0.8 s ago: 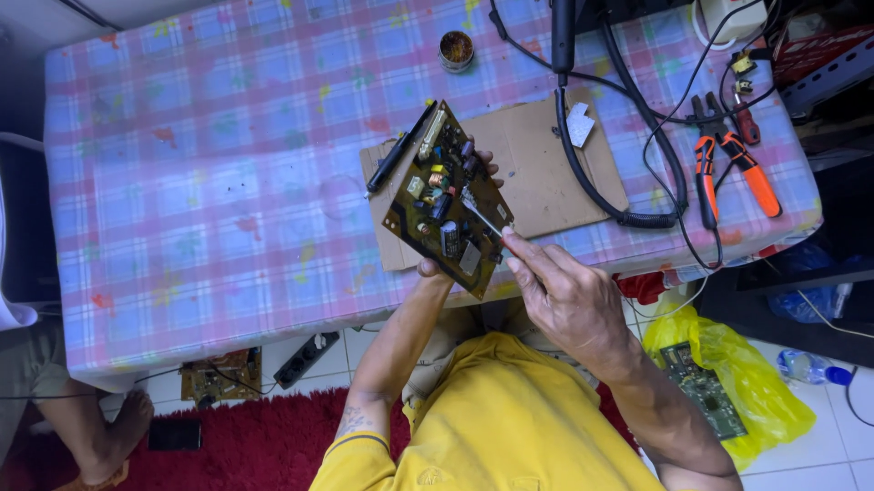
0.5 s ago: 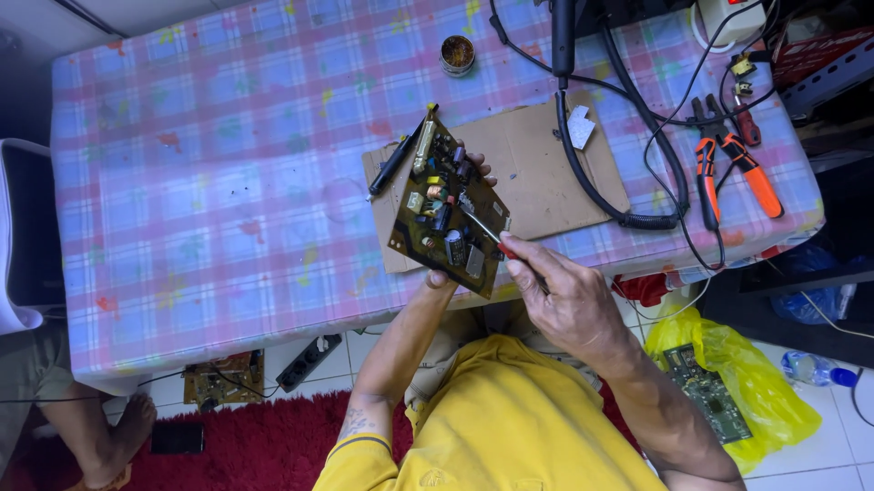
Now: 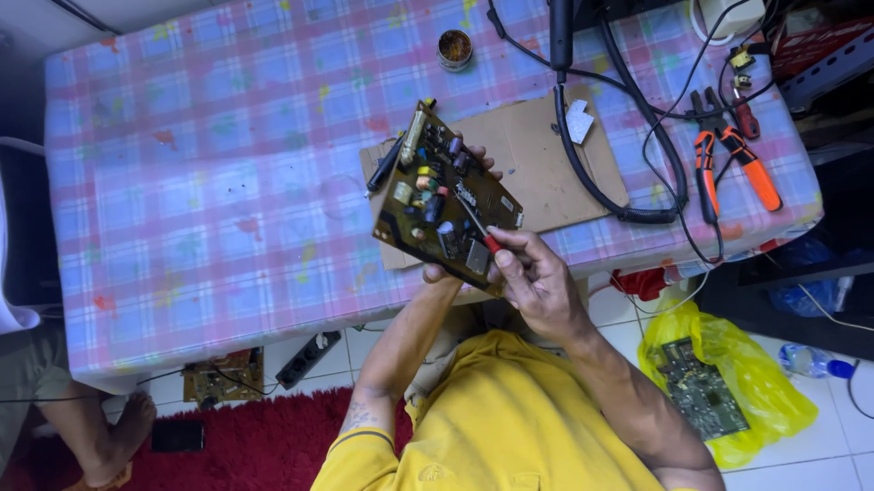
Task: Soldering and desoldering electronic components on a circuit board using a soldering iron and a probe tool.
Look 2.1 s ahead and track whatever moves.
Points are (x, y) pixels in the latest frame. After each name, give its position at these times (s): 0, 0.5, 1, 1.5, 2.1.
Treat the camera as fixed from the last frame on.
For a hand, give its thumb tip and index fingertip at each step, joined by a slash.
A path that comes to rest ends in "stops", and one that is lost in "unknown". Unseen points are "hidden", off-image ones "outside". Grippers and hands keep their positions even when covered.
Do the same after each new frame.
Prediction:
red-handled screwdriver: (490, 241) (505, 248) (502, 239) (493, 242) (511, 243)
left hand: (410, 256)/(461, 126) (405, 273)/(450, 140) (427, 281)/(456, 141) (429, 286)/(459, 145) (403, 268)/(454, 139)

